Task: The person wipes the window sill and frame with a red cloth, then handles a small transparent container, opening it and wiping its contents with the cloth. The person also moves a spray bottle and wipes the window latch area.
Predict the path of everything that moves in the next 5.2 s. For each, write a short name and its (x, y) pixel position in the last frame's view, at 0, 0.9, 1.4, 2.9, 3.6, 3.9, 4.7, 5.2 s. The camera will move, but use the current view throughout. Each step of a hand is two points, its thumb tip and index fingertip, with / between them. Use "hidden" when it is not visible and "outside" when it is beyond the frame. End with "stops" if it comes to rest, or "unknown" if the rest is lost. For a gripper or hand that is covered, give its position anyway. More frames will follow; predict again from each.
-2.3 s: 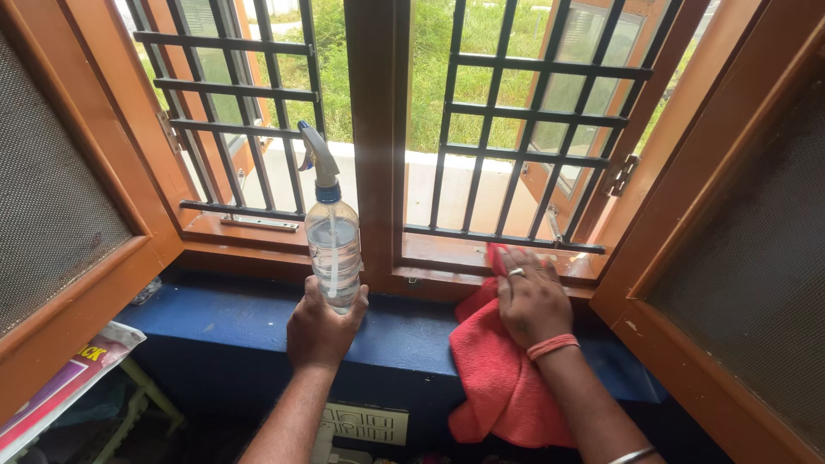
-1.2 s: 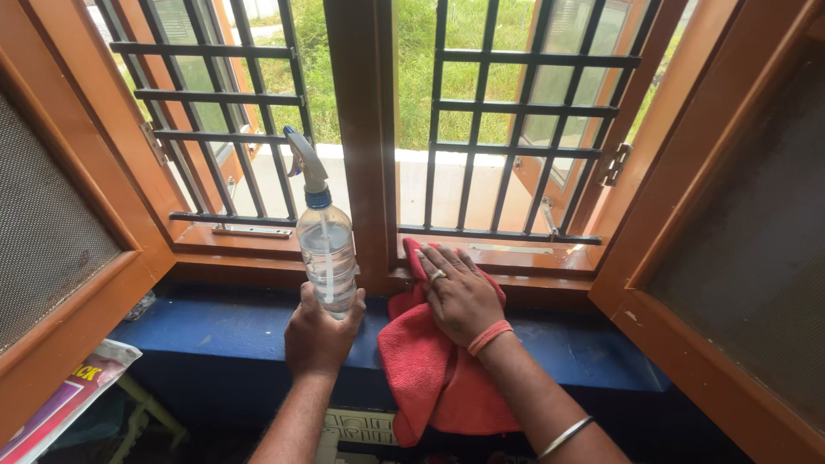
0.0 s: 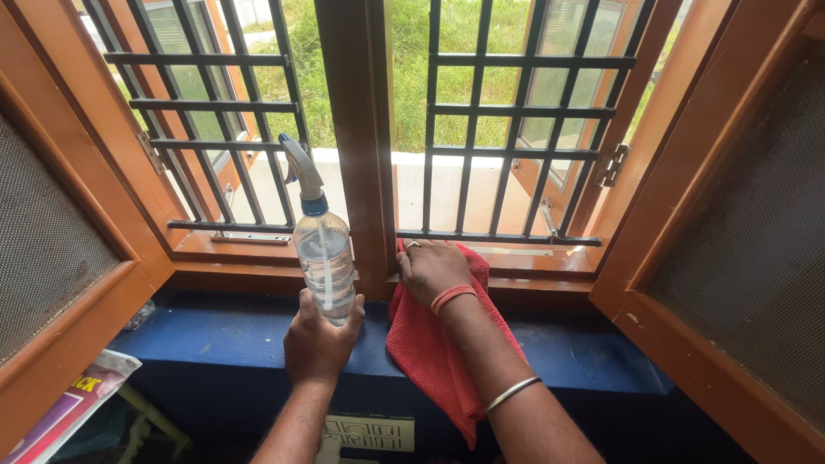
red cloth: (432, 338) (481, 353) (423, 352) (437, 359) (483, 360) (409, 358) (525, 363) (414, 357)
right hand: (402, 255)/(414, 260) (480, 261)/(489, 252) (401, 271)/(405, 244) (424, 292)/(414, 266) (457, 294)/(450, 267) (394, 287)/(393, 262) (512, 295)/(506, 269) (416, 283)/(421, 260)

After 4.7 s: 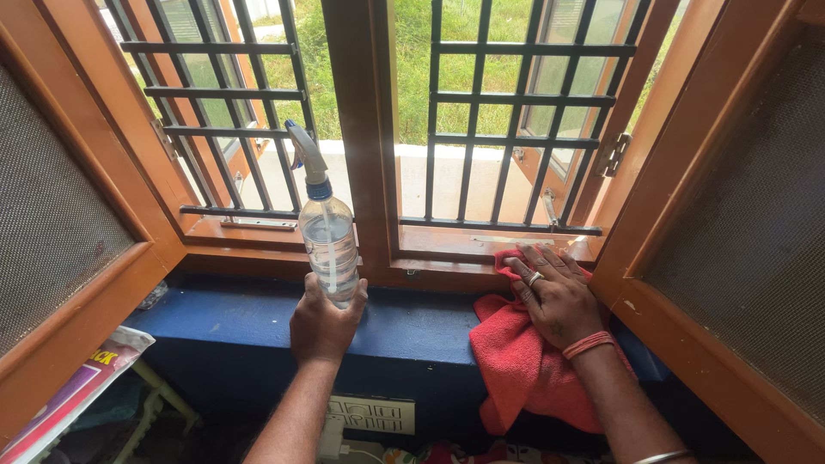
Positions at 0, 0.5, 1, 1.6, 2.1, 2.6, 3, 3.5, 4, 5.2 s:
red cloth: (528, 351) (419, 343) (431, 344) (508, 343) (475, 338) (451, 336) (533, 341) (530, 336) (529, 335) (453, 331)
right hand: (517, 284)/(511, 259) (422, 271)/(428, 249) (421, 280)/(422, 253) (528, 263)/(538, 243) (463, 241)/(473, 249) (413, 257)/(414, 231) (516, 247)/(523, 236) (525, 233)/(535, 246) (514, 228)/(533, 250) (414, 245)/(414, 226)

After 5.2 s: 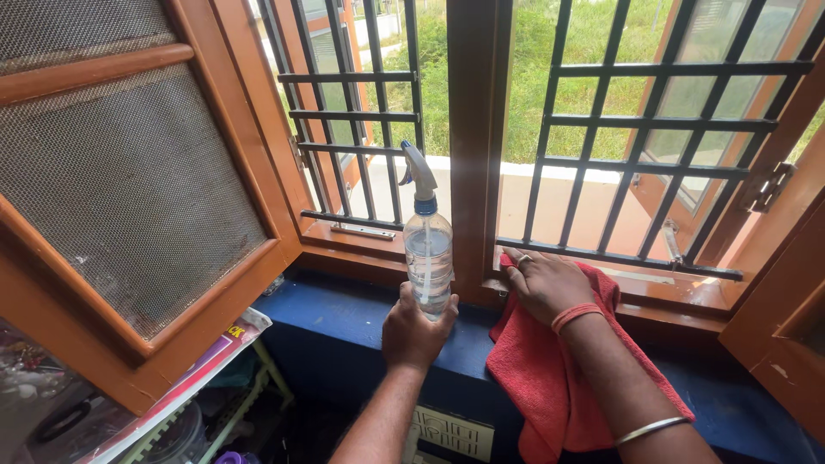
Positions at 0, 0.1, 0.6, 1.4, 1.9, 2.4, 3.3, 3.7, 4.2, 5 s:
red cloth: (548, 363) (557, 366) (582, 357) (546, 346) (564, 345) (583, 348) (542, 339) (606, 361) (610, 355) (583, 353)
right hand: (512, 268)/(512, 249) (528, 273)/(524, 249) (557, 266)/(567, 272) (517, 285)/(536, 251) (565, 296)/(575, 282) (548, 311)/(576, 268) (505, 267)/(513, 244) (561, 290)/(560, 256) (565, 272)/(573, 252) (531, 291)/(527, 257)

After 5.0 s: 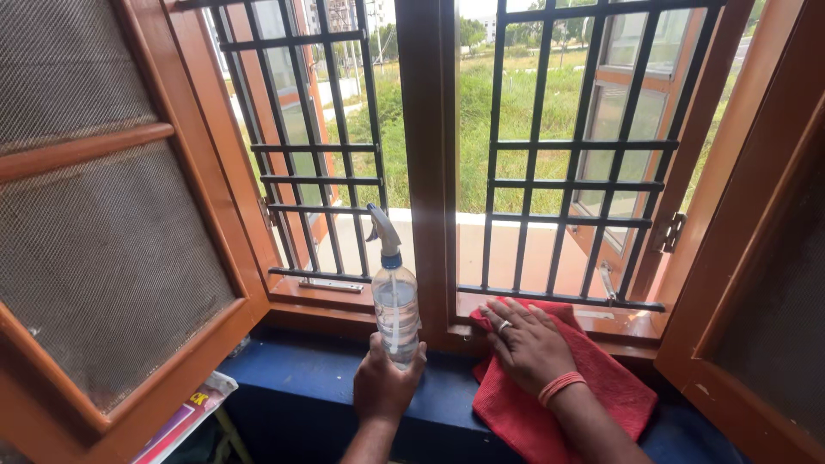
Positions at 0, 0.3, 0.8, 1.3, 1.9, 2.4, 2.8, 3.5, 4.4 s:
red cloth: (541, 392) (577, 401) (511, 391) (578, 401) (543, 387) (529, 383) (606, 398) (517, 381) (605, 400)
right hand: (491, 334)/(486, 303) (529, 344)/(528, 311) (457, 339)/(454, 315) (528, 342)/(523, 314) (502, 315)/(509, 305) (478, 320)/(479, 297) (562, 325)/(571, 307) (466, 309)/(472, 292) (567, 320)/(581, 311)

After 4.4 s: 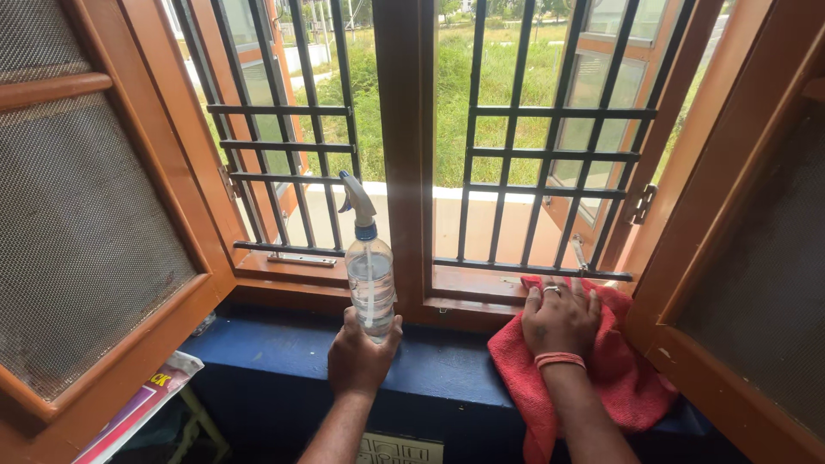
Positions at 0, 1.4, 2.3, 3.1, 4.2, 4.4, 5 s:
red cloth: (570, 363) (586, 379) (571, 384) (560, 379) outside outside (321, 413)
clear spray bottle: (369, 266) (433, 271) (464, 270) (470, 274) stops
wooden window shutter with mesh: (77, 200) (77, 200) (77, 200) (77, 200) outside (9, 116) (162, 93)
left hand: (399, 319)/(361, 313) (456, 339)/(414, 310) (476, 340)/(440, 319) (389, 325)/(350, 286) outside outside (258, 308)/(249, 279)
right hand: (535, 290)/(549, 280) (544, 319)/(547, 289) (525, 331)/(514, 312) (518, 324)/(517, 311) (119, 356)/(54, 343) (120, 360)/(56, 339) (314, 303)/(294, 280)

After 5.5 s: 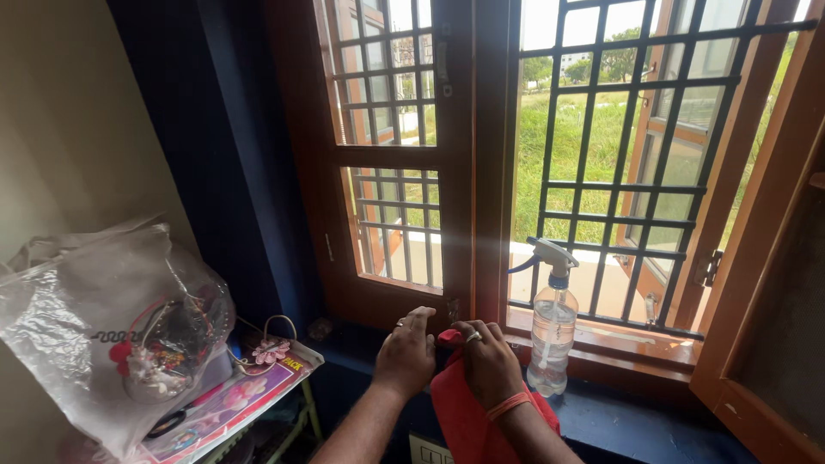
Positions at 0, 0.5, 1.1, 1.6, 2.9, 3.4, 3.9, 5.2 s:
red cloth: (480, 406) (482, 419) (485, 426) (484, 427) (482, 413) (470, 388) (460, 386) (400, 334)
wooden window shutter with mesh: (389, 161) (392, 179) (392, 199) (396, 203) (398, 209) stops
left hand: (430, 336)/(429, 310) (453, 324)/(440, 309) (456, 316)/(450, 320) (464, 313)/(455, 317) (447, 341)/(432, 333) (421, 324)/(410, 316) (448, 345)/(419, 317) (386, 300)/(366, 290)
right hand: (467, 345)/(456, 326) (475, 371)/(469, 348) (476, 373)/(470, 337) (471, 367)/(474, 332) (480, 356)/(488, 347) (470, 339)/(465, 318) (456, 357)/(447, 342) (479, 366)/(481, 358)

